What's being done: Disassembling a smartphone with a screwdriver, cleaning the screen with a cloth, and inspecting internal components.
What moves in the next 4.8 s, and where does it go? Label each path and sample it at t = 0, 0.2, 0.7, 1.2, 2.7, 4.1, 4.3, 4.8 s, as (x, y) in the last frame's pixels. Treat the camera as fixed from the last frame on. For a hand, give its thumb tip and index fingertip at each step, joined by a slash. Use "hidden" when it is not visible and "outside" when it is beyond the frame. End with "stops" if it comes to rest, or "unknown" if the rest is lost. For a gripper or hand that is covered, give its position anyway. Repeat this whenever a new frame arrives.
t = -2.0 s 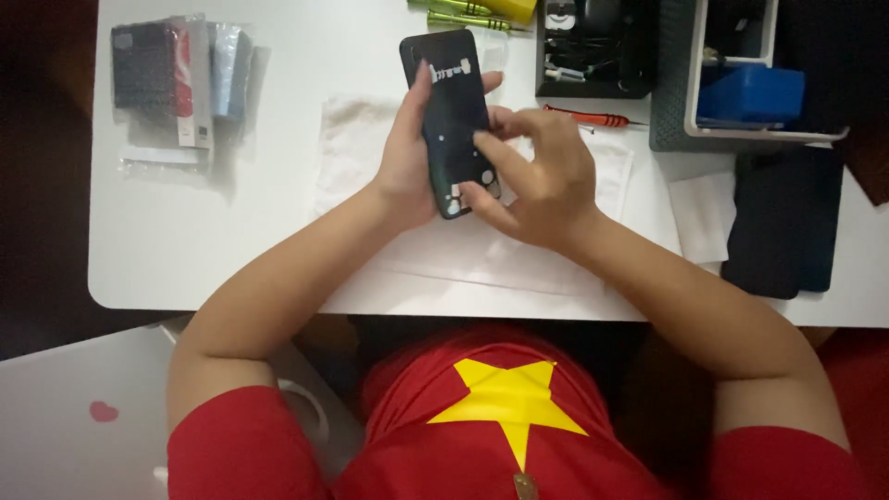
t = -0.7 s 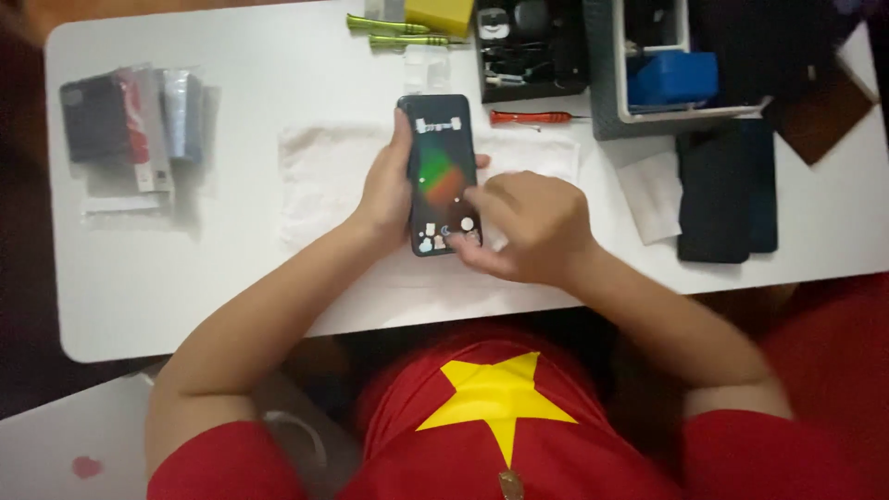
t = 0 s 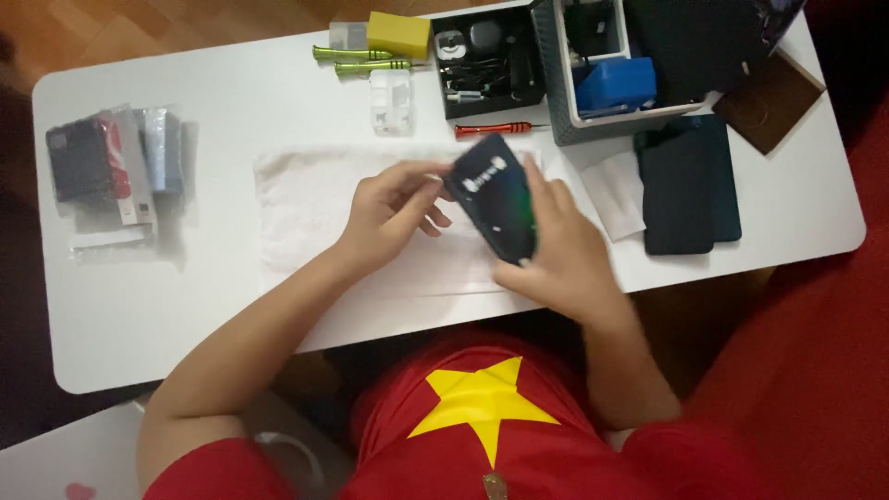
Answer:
dark smartphone with stickers: (496, 201) (491, 205) (468, 217) (459, 224) (459, 218) (470, 232) (469, 233) (460, 217)
small white cleaning cloth: (613, 194) (613, 194) (548, 171) (448, 245) (446, 241) (437, 185) (437, 191) (449, 220)
left hand: (434, 188)/(449, 168) (459, 208)/(453, 143) (427, 171)/(445, 159) (406, 143)/(444, 170) (402, 140)/(446, 173) (421, 166)/(441, 167) (421, 171)/(442, 178) (417, 162)/(438, 161)
right hand: (500, 274)/(525, 154) (496, 278)/(516, 161) (550, 191)/(549, 170) (468, 257)/(470, 267) (449, 268)/(460, 268) (459, 168)/(455, 181) (460, 176)/(454, 188) (471, 220)/(470, 229)

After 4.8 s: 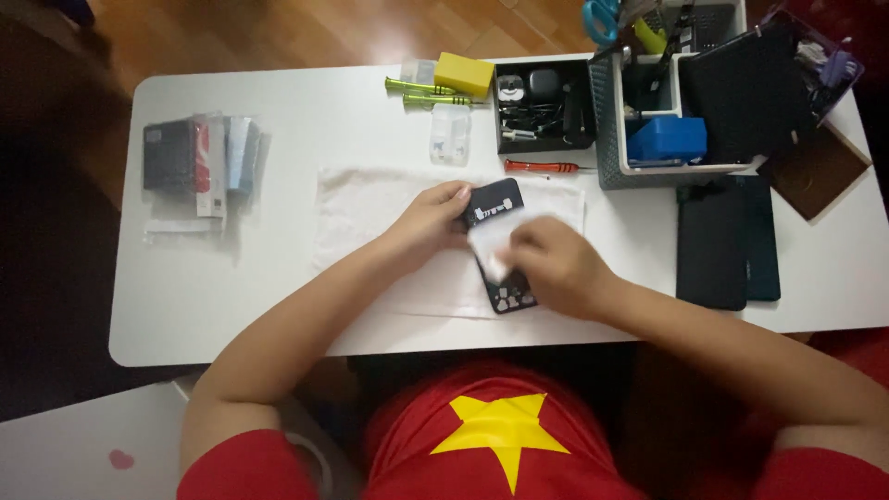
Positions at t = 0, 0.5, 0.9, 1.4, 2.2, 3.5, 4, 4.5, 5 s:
dark smartphone with stickers: (501, 246) (446, 249) (445, 244) (443, 246) (447, 246) (459, 248) (456, 243) (454, 259) (528, 266)
small white cleaning cloth: (493, 247) (410, 185) (454, 263) (434, 235) (438, 238) (436, 186) (460, 287) (325, 151) (345, 139)
left hand: (469, 190)/(486, 191) (404, 146)/(471, 160) (422, 151)/(471, 165) (405, 158)/(465, 162) (403, 154)/(468, 165) (413, 167)/(466, 177) (419, 157)/(473, 166) (407, 170)/(443, 122) (500, 224)/(507, 191)
right hand: (515, 250)/(512, 258) (423, 195)/(426, 207) (463, 271)/(473, 280) (446, 253)/(443, 261) (450, 254)/(450, 263) (456, 197)/(451, 209) (483, 296)/(475, 301) (351, 164)/(339, 127) (544, 254)/(532, 199)

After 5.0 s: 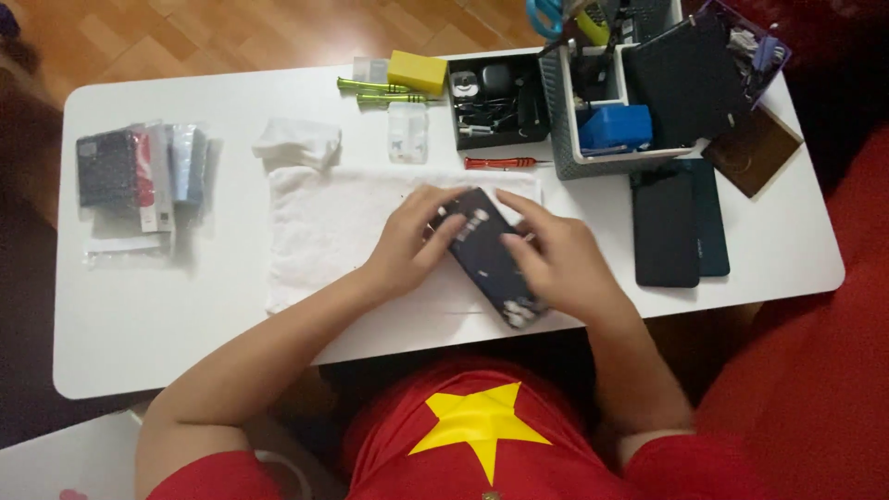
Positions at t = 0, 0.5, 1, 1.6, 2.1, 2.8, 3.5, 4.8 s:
dark smartphone with stickers: (495, 258) (599, 236) (581, 238) (609, 236) (609, 236) (605, 233) (720, 216) (692, 212)
plain black smartphone: (665, 226) (665, 226) (665, 226) (680, 208) (733, 209) (454, 233) (467, 235) (428, 195)
left hand: (463, 218)/(468, 185) (476, 235)/(482, 221) (477, 235)/(483, 227) (475, 242)/(486, 235) (476, 242)/(486, 236) (429, 182)/(437, 177) (441, 187)/(447, 186) (382, 158)/(413, 143)
right hand: (508, 246)/(493, 192) (618, 229)/(636, 217) (551, 230)/(597, 199) (643, 224)/(716, 199) (710, 217)/(768, 204) (568, 251)/(642, 198) (673, 231)/(758, 187) (442, 242)/(438, 166)

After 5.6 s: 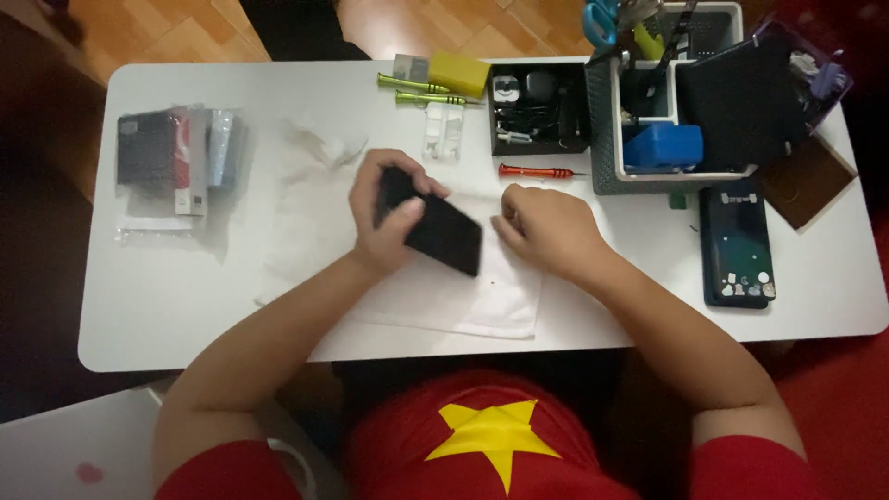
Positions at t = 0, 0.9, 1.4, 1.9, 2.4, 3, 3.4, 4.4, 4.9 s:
plain black smartphone: (431, 225) (443, 239) stops
red screwdriver: (542, 172) (533, 172) (528, 163) (525, 169) (522, 177) stops
left hand: (420, 201)/(414, 172) (427, 165)/(444, 181) (427, 165)/(446, 181) (430, 164)/(442, 183) (430, 164)/(442, 183) (431, 164)/(442, 182) (431, 164)/(443, 181) (430, 164)/(441, 183) (402, 162)/(437, 164)
right hand: (501, 219)/(512, 220) (535, 176)/(534, 170) (537, 168)/(537, 164) (493, 132)/(497, 131) (507, 89)/(518, 96) (488, 115)/(500, 108) (509, 91)/(521, 105) (521, 74)/(521, 76) (527, 73)/(542, 11)

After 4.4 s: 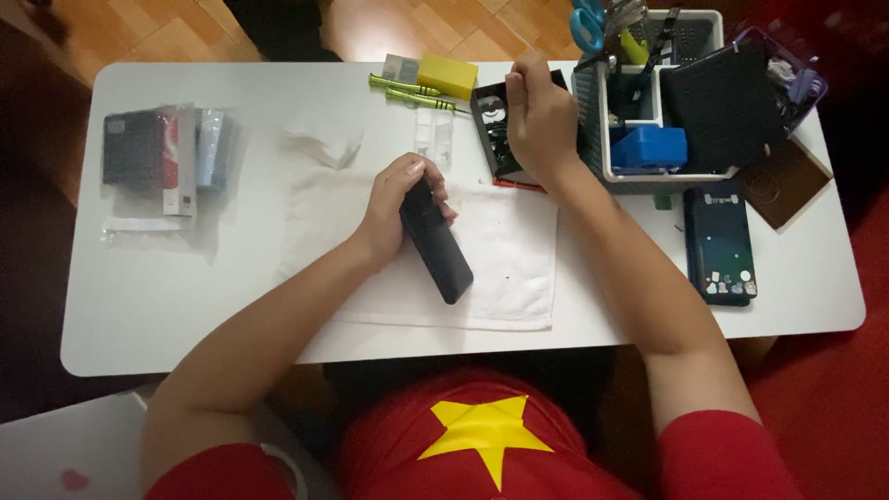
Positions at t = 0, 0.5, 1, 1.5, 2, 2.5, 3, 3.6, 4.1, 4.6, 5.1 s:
plain black smartphone: (436, 239) (436, 235) (451, 254) (438, 236) (405, 200) (407, 200) (413, 200) (413, 200) (415, 198) (425, 202) (420, 203)
thin metal pry tool: hidden (519, 64) (525, 130) (531, 201) (474, 167) (483, 192) (492, 218) (492, 221) (492, 221) (490, 201) (508, 185)
left hand: (423, 165)/(434, 184) (395, 163)/(429, 166) (486, 266)/(442, 207) (476, 252)/(427, 209) (384, 161)/(380, 157) (384, 160)/(382, 153) (397, 166)/(390, 156) (403, 173)/(388, 161) (417, 174)/(391, 163) (448, 179)/(418, 159) (427, 157)/(413, 162)
right hand: (512, 77)/(512, 80) (518, 76)/(532, 16) (510, 180)/(496, 173) (517, 197)/(482, 230) (484, 186)/(465, 161) (469, 207)/(458, 202) (451, 207)/(444, 209) (454, 210)/(447, 206) (456, 208)/(450, 199) (458, 189)/(446, 190) (494, 172)/(464, 167)

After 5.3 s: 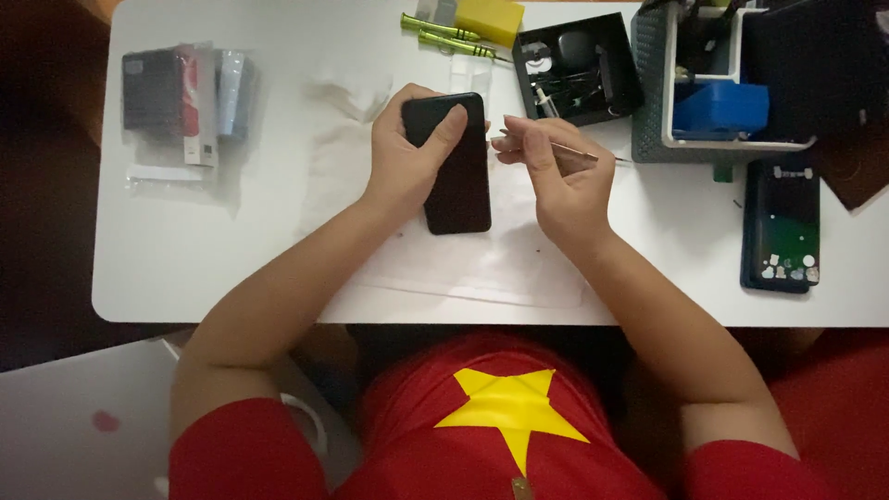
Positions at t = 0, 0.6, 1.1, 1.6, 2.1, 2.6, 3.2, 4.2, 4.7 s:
plain black smartphone: (450, 162) (452, 165) (453, 167) (455, 169) (454, 173) (458, 176) (453, 174) (452, 162) (452, 181)
left hand: (464, 111)/(444, 112) (467, 121)/(448, 119) (471, 130)/(450, 125) (474, 135)/(453, 126) (477, 146)/(456, 132) (482, 147)/(455, 150) (475, 137)/(452, 141) (463, 115)/(439, 124) (453, 109)/(443, 131)
right hand: (530, 133)/(508, 123) (516, 140)/(503, 136) (518, 142)/(505, 136) (519, 142)/(505, 139) (521, 141)/(504, 148) (520, 136)/(503, 156) (518, 147)/(502, 153) (540, 120)/(520, 121) (562, 131)/(515, 157)

